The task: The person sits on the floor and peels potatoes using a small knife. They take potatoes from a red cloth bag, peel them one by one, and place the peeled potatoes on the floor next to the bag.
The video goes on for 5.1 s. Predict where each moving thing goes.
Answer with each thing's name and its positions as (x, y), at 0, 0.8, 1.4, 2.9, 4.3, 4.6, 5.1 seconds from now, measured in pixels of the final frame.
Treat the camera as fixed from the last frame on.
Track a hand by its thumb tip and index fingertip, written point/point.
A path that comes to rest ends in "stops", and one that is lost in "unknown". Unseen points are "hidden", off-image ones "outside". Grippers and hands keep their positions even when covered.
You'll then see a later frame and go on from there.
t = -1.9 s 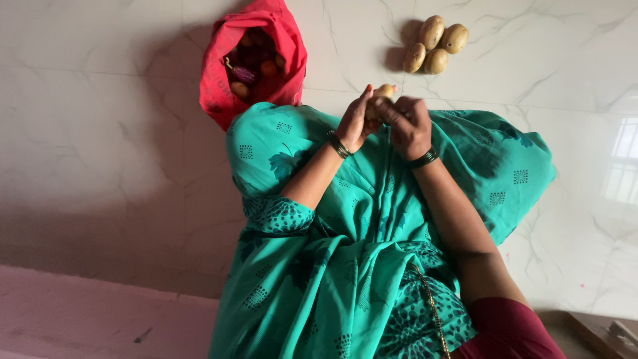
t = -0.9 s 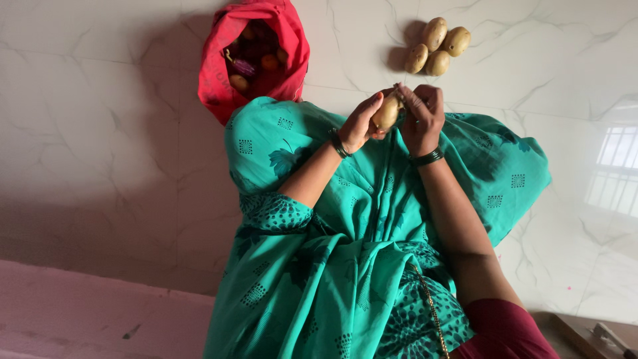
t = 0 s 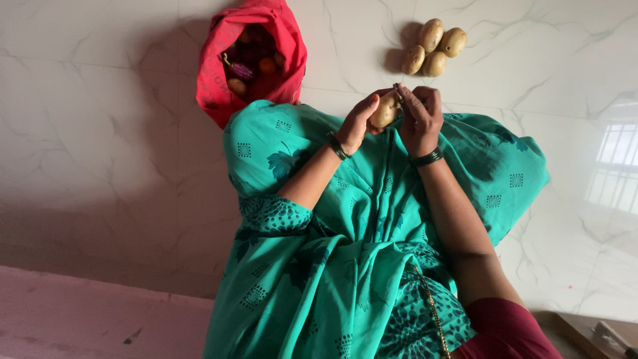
oblong tan potato: (385, 110) (386, 109) (383, 99) (381, 97) (383, 99) (385, 107) (378, 94)
small dark scraper: (400, 98) (404, 99) (385, 108) (388, 108) (398, 107) (398, 100) (384, 109)
left hand: (375, 94)/(393, 92) (377, 94)/(394, 90) (367, 86)/(389, 81) (375, 94)/(385, 83) (368, 99)/(386, 83) (379, 102)/(392, 94) (365, 91)/(378, 83)
right hand: (406, 104)/(400, 86) (409, 104)/(402, 88) (392, 120)/(380, 105) (395, 119)/(388, 97) (401, 115)/(388, 102) (407, 108)/(400, 89) (392, 125)/(379, 109)

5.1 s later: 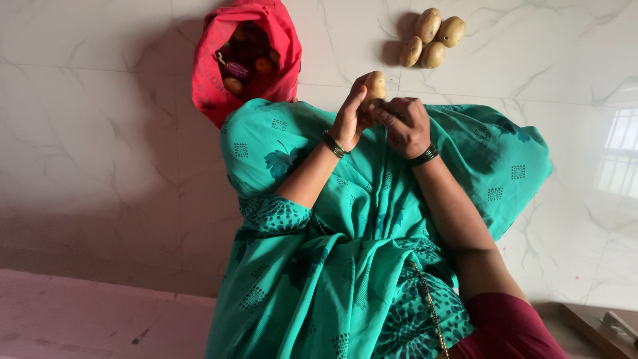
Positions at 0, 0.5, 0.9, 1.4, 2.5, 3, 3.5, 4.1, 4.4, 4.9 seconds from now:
oblong tan potato: (374, 90) (385, 104) (376, 87) (386, 105) (380, 97) (381, 99) (378, 90) (383, 105) (375, 88) (380, 103)
small dark scraper: (380, 105) (396, 97) (378, 103) (396, 94) (391, 98) (393, 96) (383, 99) (398, 91) (379, 100) (389, 99)
left hand: (360, 88)/(374, 78) (378, 96)/(388, 83) (362, 82)/(373, 65) (383, 100)/(391, 82) (368, 92)/(383, 76) (373, 92)/(387, 78) (368, 88)/(378, 73) (375, 98)/(390, 83) (368, 86)/(379, 72) (371, 94)/(383, 86)
right hand: (388, 120)/(374, 105) (403, 101)/(396, 84) (387, 119)/(374, 105) (405, 100)/(396, 82) (399, 104)/(390, 86) (404, 103)/(393, 86) (391, 113)/(379, 96) (408, 96)/(400, 79) (388, 113)/(375, 98) (400, 105)/(389, 90)

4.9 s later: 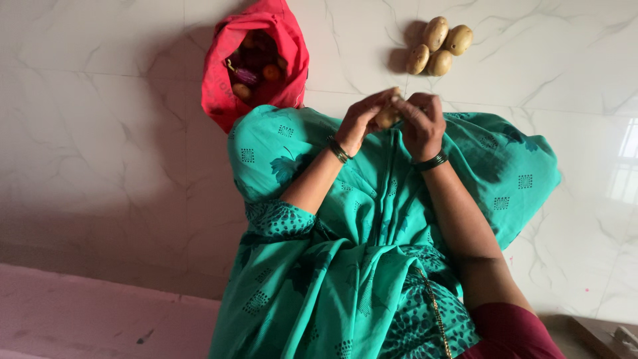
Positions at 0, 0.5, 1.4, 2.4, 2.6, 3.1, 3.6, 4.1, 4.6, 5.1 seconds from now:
oblong tan potato: (388, 110) (384, 96) (381, 98) (385, 91) (385, 94) (394, 112) (389, 113) (380, 99) (388, 106) (385, 103)
small dark scraper: (397, 106) (386, 107) (387, 107) (390, 108) (387, 113) (408, 104) (400, 109) (385, 112) (407, 103) (406, 104)
left hand: (379, 101)/(391, 93) (376, 92)/(384, 86) (372, 92)/(385, 79) (379, 96)/(384, 72) (379, 97)/(386, 76) (386, 109)/(397, 94) (377, 105)/(396, 96) (368, 97)/(380, 89) (379, 105)/(389, 95) (377, 100)/(386, 95)
right hand: (407, 112)/(397, 97) (399, 120)/(386, 106) (397, 122)/(385, 104) (399, 119)/(388, 108) (395, 123)/(387, 112) (418, 112)/(411, 94) (409, 111)/(405, 99) (396, 121)/(385, 109) (409, 107)/(409, 103) (400, 108)/(403, 105)

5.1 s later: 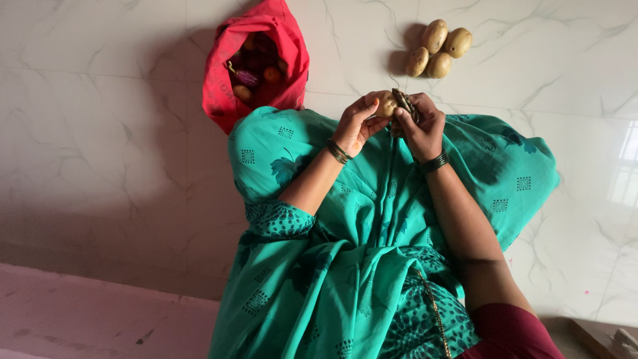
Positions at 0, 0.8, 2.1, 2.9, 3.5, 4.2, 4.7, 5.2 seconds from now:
oblong tan potato: (383, 104) (381, 101) (385, 103) (395, 111) (385, 102) (393, 106) (387, 106) (385, 108)
small dark scraper: (404, 105) (390, 104) (414, 97) (407, 99) (404, 97) (407, 100) (400, 100) (396, 101)
left hand: (375, 101)/(384, 96) (374, 100)/(373, 93) (384, 108)/(381, 76) (389, 114)/(392, 100) (390, 110)/(379, 90) (391, 116)/(387, 105) (385, 116)/(389, 96) (387, 117)/(377, 91)
right hand: (398, 109)/(401, 105) (399, 115)/(397, 102) (417, 100)/(415, 96) (414, 109)/(404, 98) (413, 104)/(406, 88) (406, 103)/(398, 93) (408, 108)/(403, 89) (410, 111)/(397, 91)

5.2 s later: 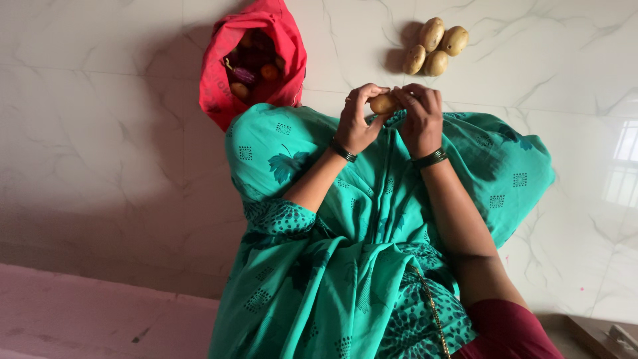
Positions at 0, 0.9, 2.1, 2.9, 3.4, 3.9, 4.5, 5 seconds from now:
oblong tan potato: (385, 104) (385, 98) (371, 88) (412, 63) (444, 34) stops
oval tan potato: (239, 90) (239, 90) (239, 90) (239, 90) (239, 90) (239, 90) (239, 90) (229, 81)
small dark scraper: (397, 97) (403, 95) (405, 92) (439, 52) (457, 31) (454, 38) (471, 38) (456, 52)
left hand: (386, 113)/(377, 87) (388, 109)/(381, 90) (371, 92)/(358, 82) (378, 96)/(372, 82) (375, 90)/(370, 80) (370, 88)/(366, 79) (322, 81)/(322, 73) (220, 70)/(218, 69)
right hand: (410, 107)/(397, 87) (406, 102)/(403, 86) (408, 97)/(404, 82) (401, 85)/(414, 65) (436, 44)/(455, 21) (433, 45)/(453, 25) (460, 40)/(470, 25) (451, 53)/(453, 42)

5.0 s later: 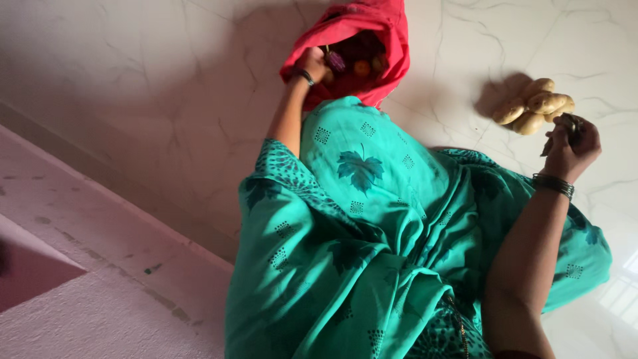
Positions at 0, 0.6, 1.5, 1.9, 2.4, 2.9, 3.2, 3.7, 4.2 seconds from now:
oval tan potato: (325, 74) (369, 53) (478, 131) (473, 131) (476, 131) (468, 137) stops
small dark scraper: (565, 129) (554, 131) (515, 150) (519, 157) (499, 134) (498, 143) (503, 143) (495, 142) (479, 151)
left hand: (324, 61)/(322, 60) (372, 70)/(370, 50) (475, 121)/(490, 116) (480, 114)/(489, 131) (478, 116)/(491, 123) (461, 121)/(487, 130) (455, 132)/(491, 134) (450, 132)/(487, 134) (454, 118)/(482, 132)
right hand: (560, 128)/(566, 118) (554, 130)/(556, 123) (514, 152)/(510, 148) (520, 161)/(518, 156) (497, 143)/(505, 134) (494, 154)/(500, 140) (495, 158)/(504, 140) (499, 160)/(498, 138) (481, 169)/(479, 149)

